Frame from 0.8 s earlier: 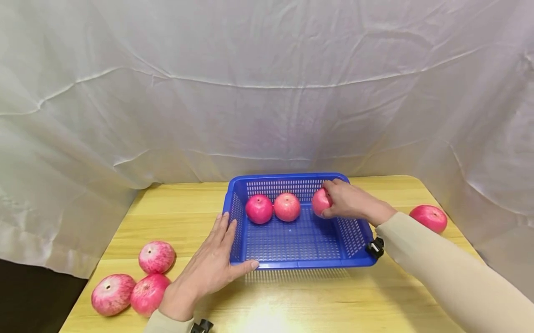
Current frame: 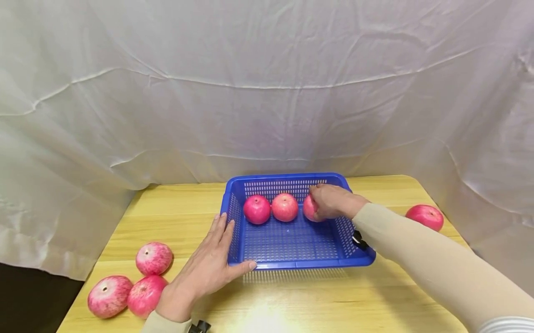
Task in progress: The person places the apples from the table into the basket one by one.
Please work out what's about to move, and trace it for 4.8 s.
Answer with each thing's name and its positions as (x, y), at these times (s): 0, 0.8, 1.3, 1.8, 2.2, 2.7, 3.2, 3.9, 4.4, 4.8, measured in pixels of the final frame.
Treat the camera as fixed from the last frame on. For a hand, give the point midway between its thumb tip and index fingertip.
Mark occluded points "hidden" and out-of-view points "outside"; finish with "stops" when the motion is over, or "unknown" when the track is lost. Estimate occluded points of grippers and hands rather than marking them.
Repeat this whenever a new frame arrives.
right hand: (315, 206) (316, 209) (315, 205) (314, 205) (313, 204) (314, 205) (327, 196) (370, 203) (405, 228) (409, 238)

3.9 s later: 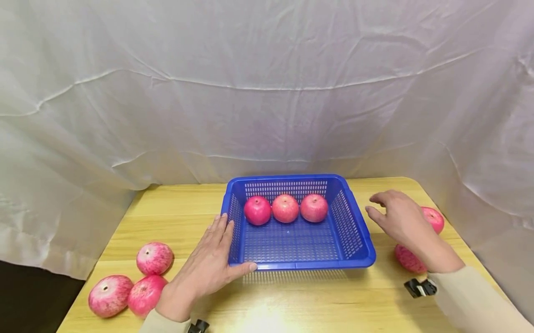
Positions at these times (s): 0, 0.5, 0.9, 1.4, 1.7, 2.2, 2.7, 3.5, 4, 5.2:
mottled pink and white apple: (411, 256) (411, 256) (411, 256) (409, 252) (408, 251) (408, 242) (402, 225) (376, 205) (356, 203) (304, 212)
right hand: (370, 204) (405, 229) (409, 240) (413, 248) (414, 249) (413, 240) (404, 223) (378, 202) (359, 200) (305, 214)

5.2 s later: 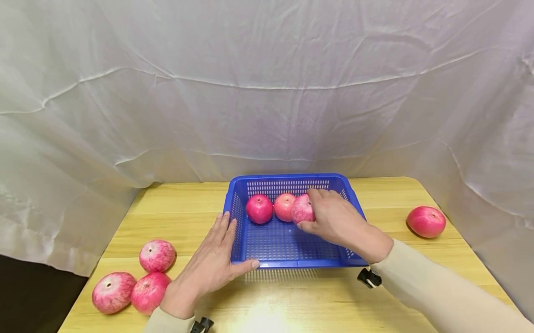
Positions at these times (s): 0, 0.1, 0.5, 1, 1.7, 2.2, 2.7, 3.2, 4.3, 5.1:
mottled pink and white apple: (306, 211) (302, 212) (290, 215) (284, 222) (281, 227) (279, 230) stops
right hand: (307, 213) (303, 214) (291, 215) (283, 221) (280, 225) (279, 229) (277, 228) (276, 228) (276, 230) (281, 218)

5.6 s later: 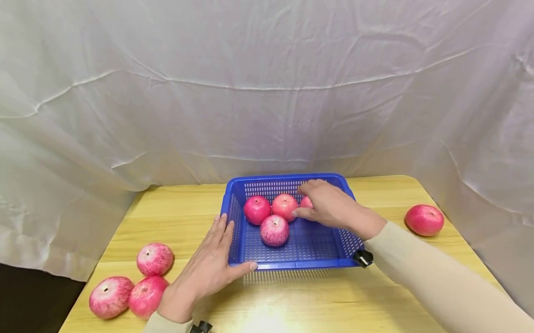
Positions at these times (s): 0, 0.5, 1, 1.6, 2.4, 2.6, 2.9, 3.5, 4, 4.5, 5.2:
deep red apple: (424, 220) (424, 220) (424, 220) (424, 220) (419, 219) (415, 219) (413, 220) (411, 221) (409, 215) (398, 201) (329, 196)
right hand: (297, 204) (333, 193) (381, 188) (422, 203) (422, 217) (419, 218) (417, 218) (415, 218) (412, 213) (400, 196) (331, 197)

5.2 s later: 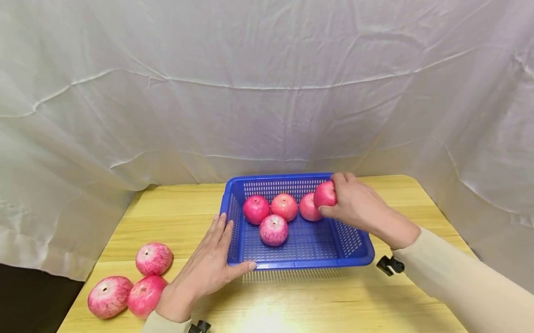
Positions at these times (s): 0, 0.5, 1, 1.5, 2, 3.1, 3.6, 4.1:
deep red apple: (328, 196) (311, 214) (305, 226) (303, 230) stops
right hand: (330, 197) (312, 210) (305, 220) (302, 225) stops

